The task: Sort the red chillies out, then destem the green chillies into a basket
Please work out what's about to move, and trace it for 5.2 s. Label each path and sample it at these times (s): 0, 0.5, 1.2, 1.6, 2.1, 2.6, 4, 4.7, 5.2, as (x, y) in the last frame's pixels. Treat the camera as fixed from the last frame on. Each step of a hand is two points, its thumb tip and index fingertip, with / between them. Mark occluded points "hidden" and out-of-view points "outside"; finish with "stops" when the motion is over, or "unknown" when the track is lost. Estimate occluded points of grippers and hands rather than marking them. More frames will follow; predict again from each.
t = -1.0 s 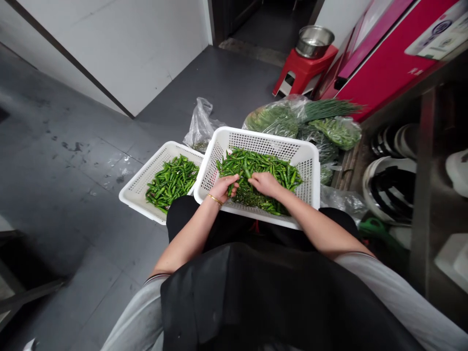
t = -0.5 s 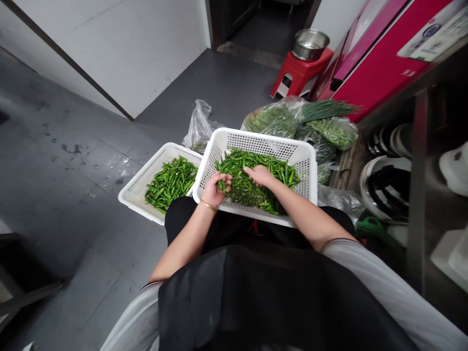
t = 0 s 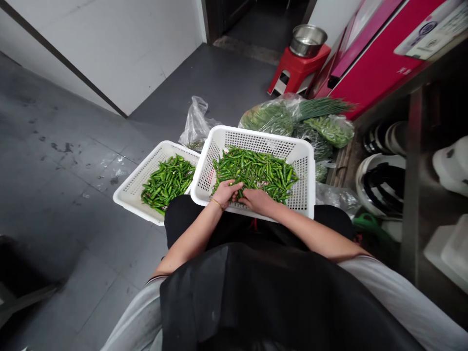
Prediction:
handful of green chillies: (235, 194) (222, 189) (223, 191) (239, 195) (241, 180) (226, 190) (222, 191) (240, 188) (213, 184)
left hand: (246, 183)/(238, 185) (227, 180)/(226, 181) (231, 180)/(230, 179) (252, 185)/(243, 184) (255, 191)/(248, 182) (236, 184)/(231, 181) (233, 183)/(230, 180) (252, 199)/(246, 184) (225, 176)/(222, 172)
right hand: (240, 199)/(244, 199) (244, 175)/(242, 175) (247, 182)/(253, 185) (247, 195)/(250, 195) (248, 178)/(252, 186) (251, 190)/(251, 189) (249, 182)/(245, 179) (243, 188)/(252, 195) (254, 180)/(256, 177)

